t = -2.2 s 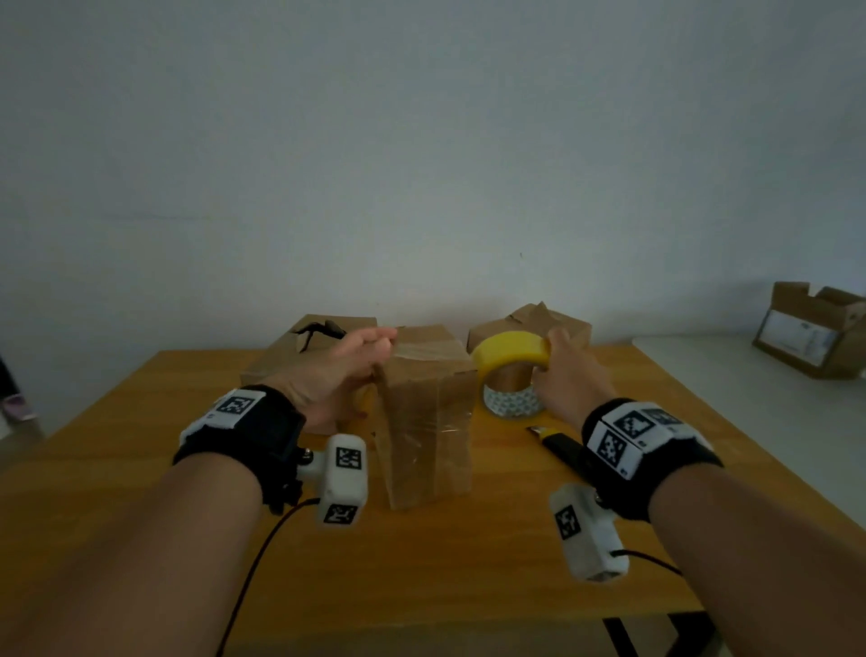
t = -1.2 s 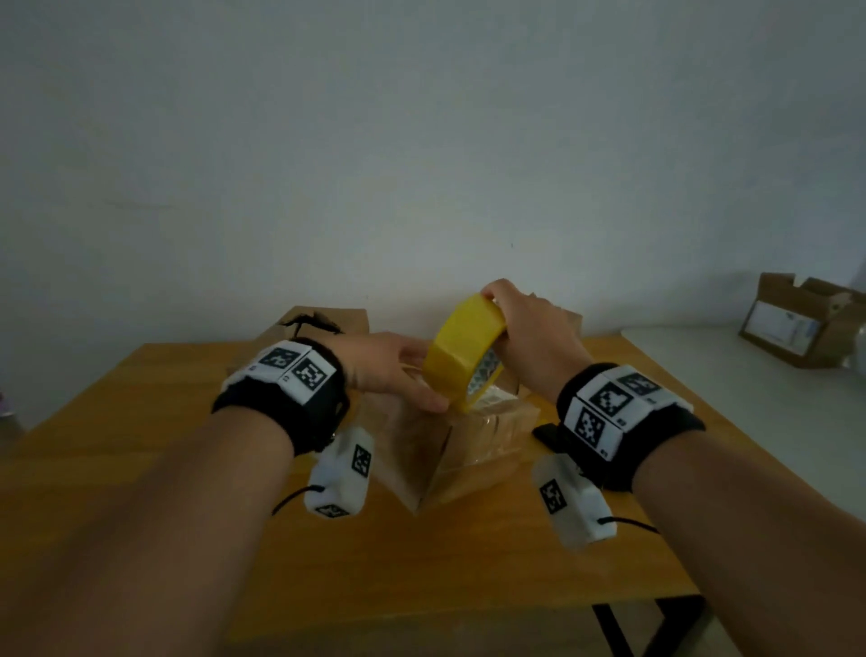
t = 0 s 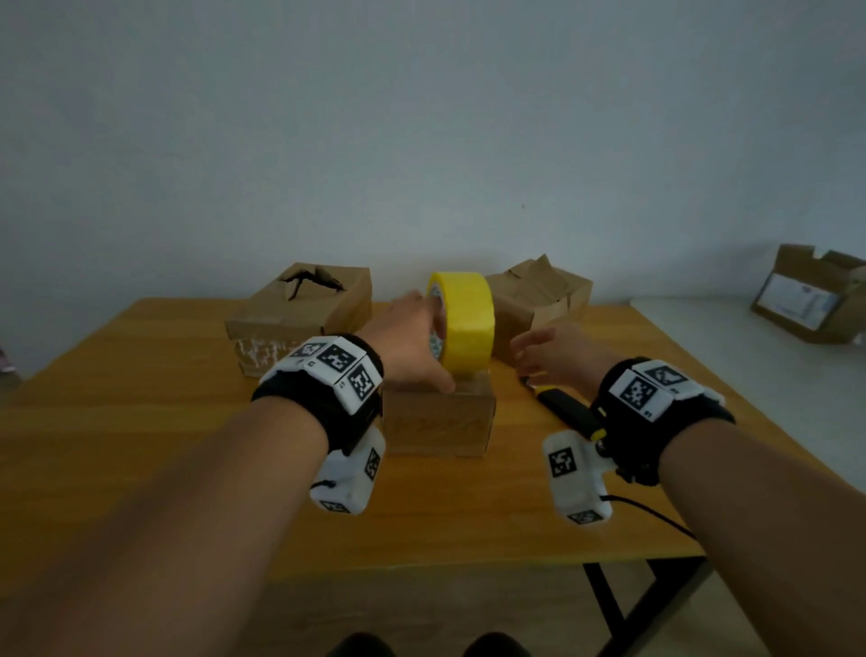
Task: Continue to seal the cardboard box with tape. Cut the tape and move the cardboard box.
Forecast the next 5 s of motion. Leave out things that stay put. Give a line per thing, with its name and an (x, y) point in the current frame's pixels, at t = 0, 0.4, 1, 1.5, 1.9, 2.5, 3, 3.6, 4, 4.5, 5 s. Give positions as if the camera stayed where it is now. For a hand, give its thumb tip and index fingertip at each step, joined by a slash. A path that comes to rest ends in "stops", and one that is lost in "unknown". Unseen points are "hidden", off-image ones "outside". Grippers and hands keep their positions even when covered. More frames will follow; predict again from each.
small cardboard box with white shipping label: (436, 409) (438, 407) (441, 407) (439, 409) (439, 404) (435, 385) (435, 385) (429, 387) (428, 387) (428, 387) (502, 331)
yellow tape roll: (460, 321) (457, 320) (455, 321) (453, 321) (446, 313) (389, 268) (388, 279) (326, 383) (331, 418) (320, 410) (309, 403)
black and yellow utility knife: (566, 408) (567, 410) (619, 397) (523, 390) (572, 390) (544, 406) (543, 420) hidden hidden hidden (556, 427)
left hand: (461, 388)/(446, 334) (465, 384)/(455, 363) (421, 375)/(451, 354) (411, 376)/(447, 354) (463, 360)/(462, 343) (409, 294)/(407, 292) (396, 317)/(387, 287) (313, 398)/(319, 387) (317, 444)/(326, 428) (401, 364)/(388, 381) (460, 311)/(450, 322)
right hand: (520, 353)/(508, 347) (553, 416)/(561, 394) (555, 398)/(566, 400) (487, 412)/(505, 406) (537, 405)/(557, 406) (532, 424)/(553, 424) (519, 396)/(542, 389) (440, 378)/(474, 391) (451, 373)/(470, 388) (452, 379)/(467, 393) (525, 317)/(524, 338)

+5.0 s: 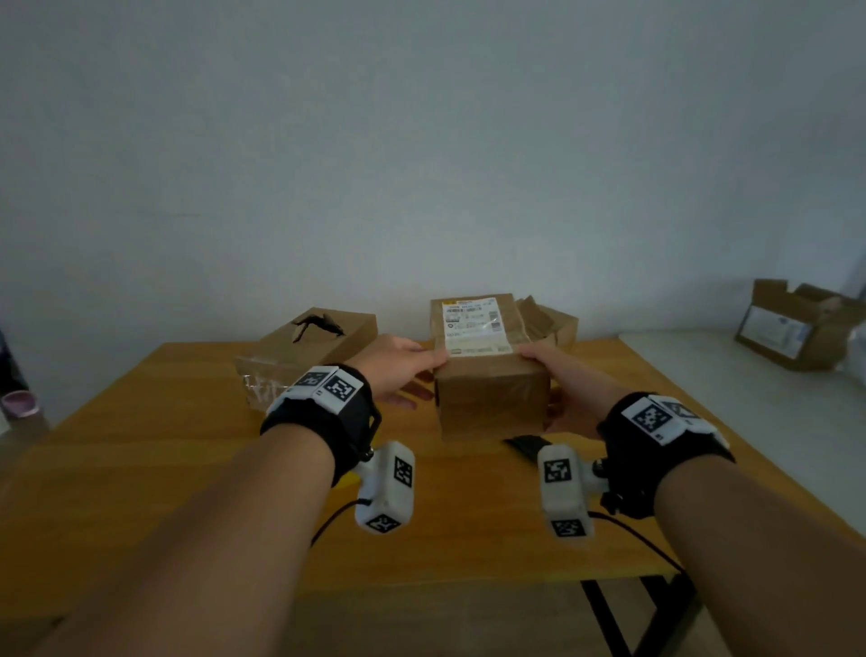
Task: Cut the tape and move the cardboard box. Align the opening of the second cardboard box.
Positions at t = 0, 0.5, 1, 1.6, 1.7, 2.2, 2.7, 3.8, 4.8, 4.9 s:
small cardboard box with white shipping label: (487, 366) (605, 348) (654, 377) (642, 371) stops
black and yellow utility knife: (529, 447) (529, 447) (529, 447) (529, 447) (529, 447) (529, 447) (549, 428) (572, 427) stops
cardboard box with torn top flaps: (548, 325) (548, 325) (548, 325) (548, 325) (548, 325) (513, 322) (500, 330) (480, 407) stops
left hand: (451, 350)/(444, 359) (549, 335)/(552, 334) (518, 322)/(531, 322) (488, 315)/(473, 306) (493, 317)/(472, 309) (517, 338)/(471, 298) (481, 367)/(459, 310) (437, 390)/(437, 384) (447, 391)/(445, 366) (448, 393)/(446, 362)
right hand: (508, 353)/(510, 371) (639, 335)/(627, 359) (677, 360)/(679, 388) (632, 318)/(633, 314) (593, 318)/(587, 320) (521, 369)/(522, 380) (530, 429)/(560, 420) (512, 387)/(524, 359) (500, 390)/(490, 354) (508, 389)/(495, 355)

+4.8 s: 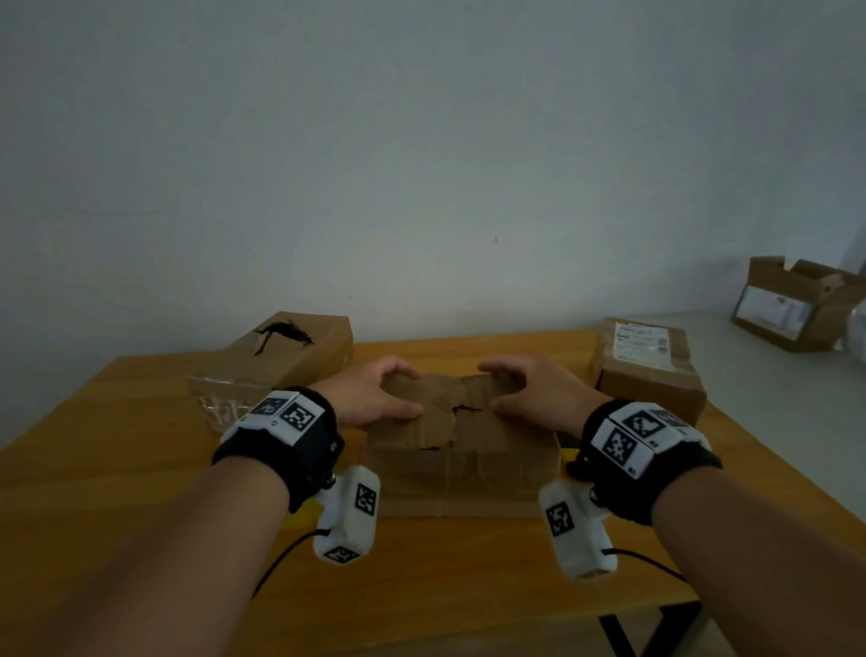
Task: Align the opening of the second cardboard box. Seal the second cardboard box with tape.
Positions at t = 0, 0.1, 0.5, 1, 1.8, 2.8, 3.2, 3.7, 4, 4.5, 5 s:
yellow tape roll: (267, 460) (267, 460) (267, 460) (267, 460) (267, 460) (267, 460) (267, 460) (267, 460) (267, 460) (267, 460) (307, 475)
cardboard box with torn top flaps: (463, 443) (463, 443) (463, 445) (464, 449) (460, 447) (467, 447) (462, 449) (465, 448) (464, 448) (439, 454) (439, 454)
left hand: (427, 407)/(424, 377) (428, 409)/(425, 372) (441, 420)/(428, 383) (446, 422)/(447, 391) (445, 396)/(436, 370) (439, 403)/(431, 369) (405, 389)/(417, 373) (398, 379)/(420, 372) (404, 372)/(410, 377) (299, 398)/(312, 403) (297, 503)/(295, 474)
right hand: (487, 403)/(475, 361) (496, 401)/(481, 361) (483, 409)/(472, 376) (471, 415)/(455, 406) (485, 403)/(475, 380) (485, 399)/(500, 368) (499, 394)/(500, 367) (492, 388)/(492, 371) (501, 384)/(496, 367) (409, 373)/(407, 375) (359, 413)/(353, 419)

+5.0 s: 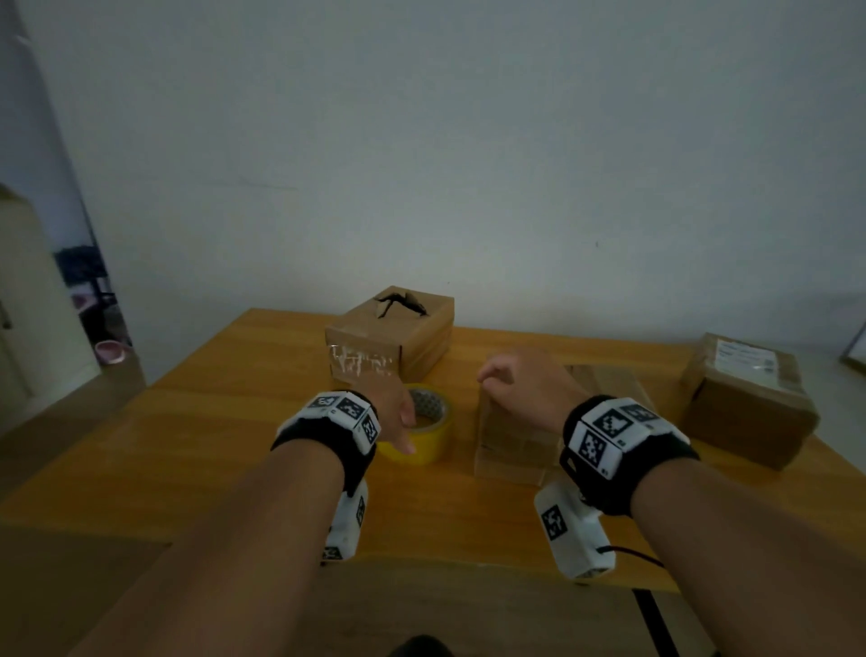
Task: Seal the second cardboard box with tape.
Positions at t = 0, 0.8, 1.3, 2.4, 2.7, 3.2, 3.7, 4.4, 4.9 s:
yellow tape roll: (418, 425) (528, 323) (563, 315) (588, 320) (572, 334) (586, 327) (603, 317) (598, 321) (606, 323)
left hand: (418, 442)/(411, 421) (512, 318)/(517, 312) (530, 320)/(537, 308) (551, 319)/(546, 318) (535, 320)/(540, 324) (544, 325)/(555, 313) (552, 328)/(562, 309) (544, 343)/(555, 317) (542, 338)/(550, 316)
right hand: (485, 374)/(475, 380) (550, 318)/(549, 341) (564, 323)/(556, 345) (555, 332)/(554, 328) (573, 332)/(572, 345) (558, 329)/(562, 336) (554, 333)/(552, 328) (548, 340)/(549, 333) (560, 320)/(537, 321)

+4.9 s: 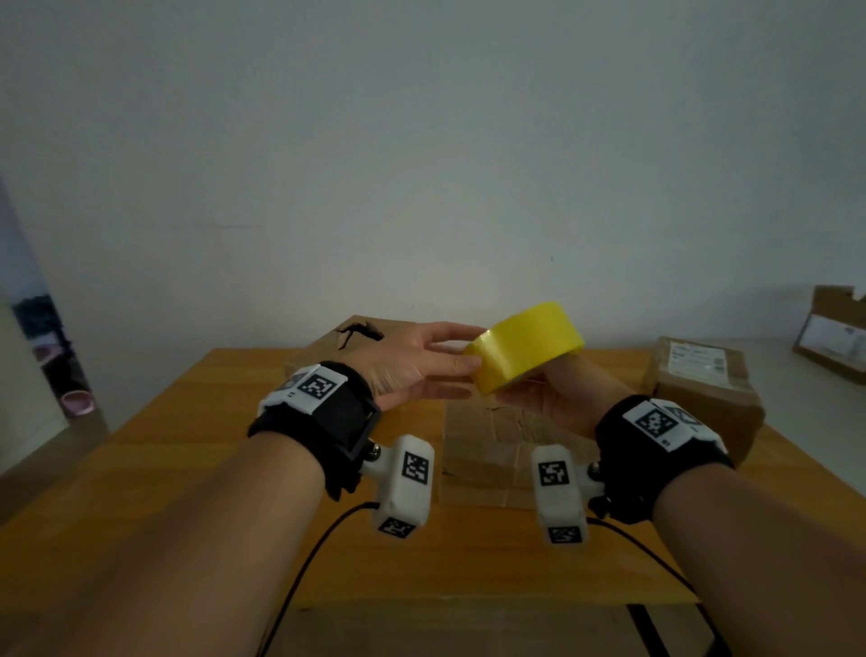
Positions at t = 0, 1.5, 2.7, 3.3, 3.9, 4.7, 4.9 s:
yellow tape roll: (524, 348) (490, 355) (494, 354) (494, 348) (493, 351) (514, 368) (519, 373)
left hand: (481, 362)/(491, 338) (485, 321)/(489, 339) (485, 321)/(487, 334) (483, 320)/(480, 325) (489, 314)/(490, 330) (478, 316)/(491, 320) (480, 321)/(489, 329)
right hand: (505, 341)/(486, 343) (530, 347)/(517, 329) (532, 343)/(523, 328) (532, 337)/(521, 320) (531, 340)/(522, 324) (552, 339)/(545, 334) (558, 345)/(550, 337)

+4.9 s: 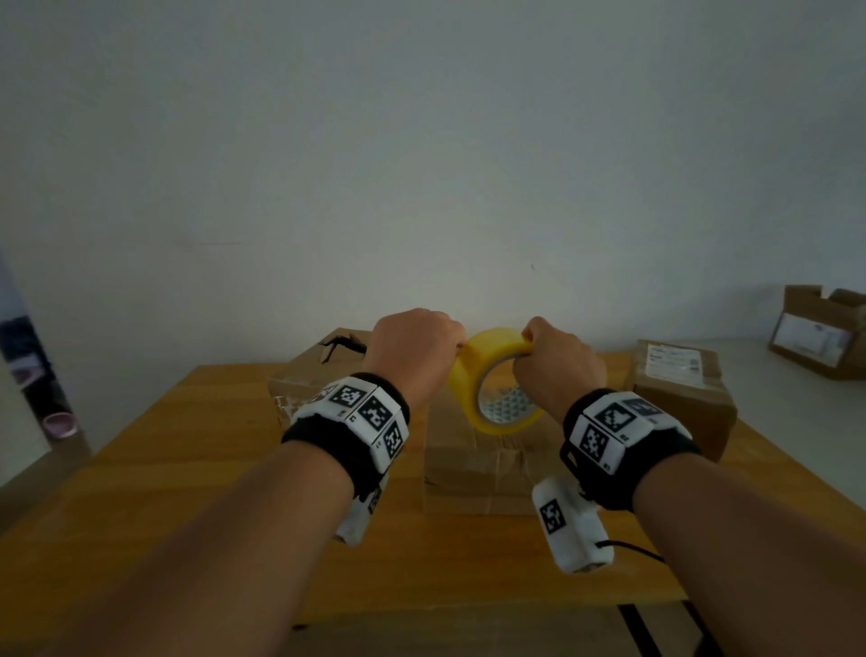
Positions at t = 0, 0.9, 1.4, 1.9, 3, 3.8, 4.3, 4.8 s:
yellow tape roll: (497, 381) (502, 387) (505, 373) (501, 369) (490, 318) (462, 323) (451, 354) (429, 360)
cardboard box with torn top flaps: (491, 455) (491, 455) (491, 455) (491, 455) (491, 455) (510, 448) (484, 440) (447, 425)
left hand: (456, 332)/(466, 339) (467, 332)/(465, 343) (469, 313)/(465, 316) (473, 308)/(473, 313) (444, 338)/(451, 333) (431, 352)/(446, 344) (417, 352)/(437, 357) (392, 354)/(407, 358)
right hand: (533, 352)/(527, 345) (526, 362)/(530, 365) (524, 373)/(529, 367) (503, 350)/(515, 374) (496, 347)/(510, 308) (519, 401)/(545, 369) (523, 401)/(528, 385) (491, 382)/(504, 379)

